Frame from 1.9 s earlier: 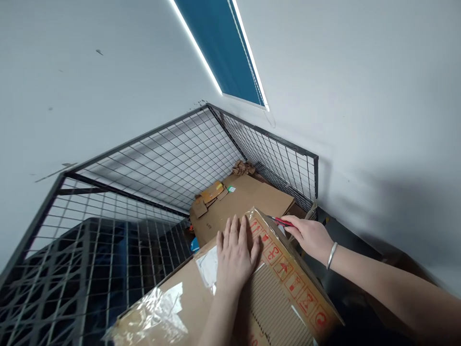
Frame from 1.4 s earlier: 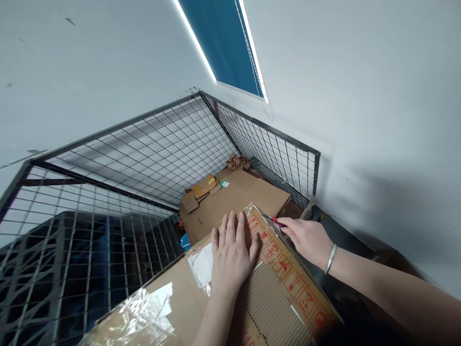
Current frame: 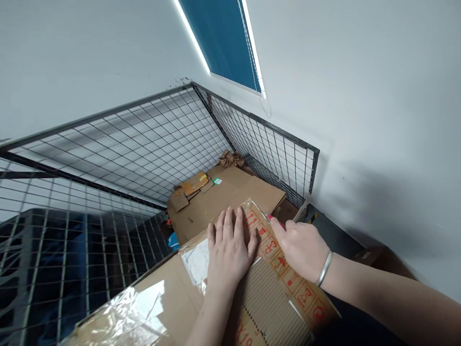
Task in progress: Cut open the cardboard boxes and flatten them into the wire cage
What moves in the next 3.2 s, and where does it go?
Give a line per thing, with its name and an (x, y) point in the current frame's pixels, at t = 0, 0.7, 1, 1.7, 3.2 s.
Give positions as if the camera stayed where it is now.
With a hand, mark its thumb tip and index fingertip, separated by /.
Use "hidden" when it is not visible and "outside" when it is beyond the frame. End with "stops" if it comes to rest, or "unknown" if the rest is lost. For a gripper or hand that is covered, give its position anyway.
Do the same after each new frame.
cardboard box with torn patch and green sticker: (212, 288) (213, 290) (236, 276) (267, 271) outside
red utility knife: (272, 220) (303, 260) (327, 283) hidden (226, 238)
left hand: (255, 231)/(241, 209) (256, 231)/(244, 209) (282, 249)/(292, 242) (327, 260)/(314, 256) outside
right hand: (285, 236)/(273, 218) (323, 281)/(305, 263) (355, 311)/(330, 287) unknown

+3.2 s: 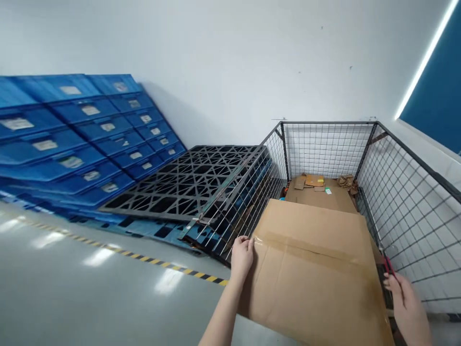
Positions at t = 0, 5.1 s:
cardboard box with torn patch and green sticker: (313, 274) (334, 296)
red utility knife: (388, 264) (329, 222)
left hand: (253, 237)/(254, 247) (241, 328)/(245, 332)
right hand: (387, 279)/(383, 277) (341, 234)/(336, 231)

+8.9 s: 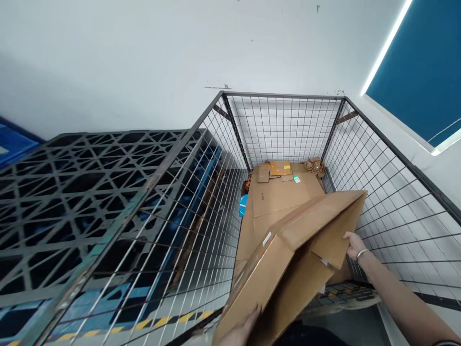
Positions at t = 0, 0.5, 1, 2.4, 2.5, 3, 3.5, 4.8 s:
cardboard box with torn patch and green sticker: (295, 264) (302, 264) (302, 246) (289, 179) stops
red utility knife: hidden hidden hidden (396, 296) (417, 328) outside outside outside
left hand: (261, 339)/(269, 295) (289, 313)/(298, 276) (286, 262)/(297, 246) (314, 285)/(314, 280) (325, 291)/(324, 286) outside outside unknown
right hand: (343, 240)/(342, 233) (345, 241)/(347, 236) (346, 230)/(347, 225) (404, 290)/(384, 279) (427, 321)/(404, 303) outside outside outside

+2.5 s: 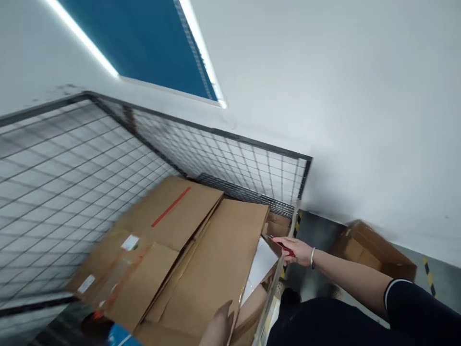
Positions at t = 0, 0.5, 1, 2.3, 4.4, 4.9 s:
red utility knife: (284, 247) (396, 268) (412, 268) (365, 266) (349, 264) (364, 263)
left hand: (238, 308)/(239, 301) (385, 261)/(384, 256) (409, 262)/(405, 264) unknown
right hand: (282, 238)/(274, 240) (386, 241)/(384, 267) (407, 247)/(404, 264) (363, 256)/(357, 259) (347, 264)/(351, 276) (361, 271)/(364, 271)

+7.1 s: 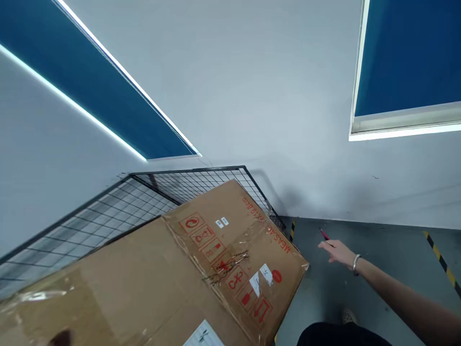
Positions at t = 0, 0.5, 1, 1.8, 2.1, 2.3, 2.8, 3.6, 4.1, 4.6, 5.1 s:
taped cardboard box with red sticker: hidden hidden outside (201, 331) (199, 332) (203, 325) (198, 314) (188, 327) (188, 272) (187, 319) (182, 342)
red utility knife: (326, 236) (276, 237) (231, 273) (227, 259) (244, 263) (268, 273) (301, 242) (273, 230) (257, 223) (228, 249) outside
right hand: (321, 242)/(319, 249) (273, 249)/(269, 252) (236, 279)/(229, 270) (240, 268)/(231, 260) (256, 274)/(247, 267) (280, 283)/(270, 276) (303, 244)/(301, 243) unknown

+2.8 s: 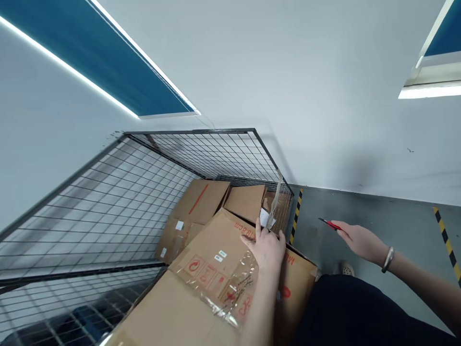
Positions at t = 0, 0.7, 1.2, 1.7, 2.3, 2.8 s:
taped cardboard box with red sticker: (220, 288) (207, 309) (178, 256) (195, 292) (191, 324) outside
red utility knife: (333, 225) (295, 207) (275, 197) (243, 223) outside outside
left hand: (278, 232)/(277, 241) (169, 255)/(173, 268) (7, 345)/(43, 339) outside outside outside

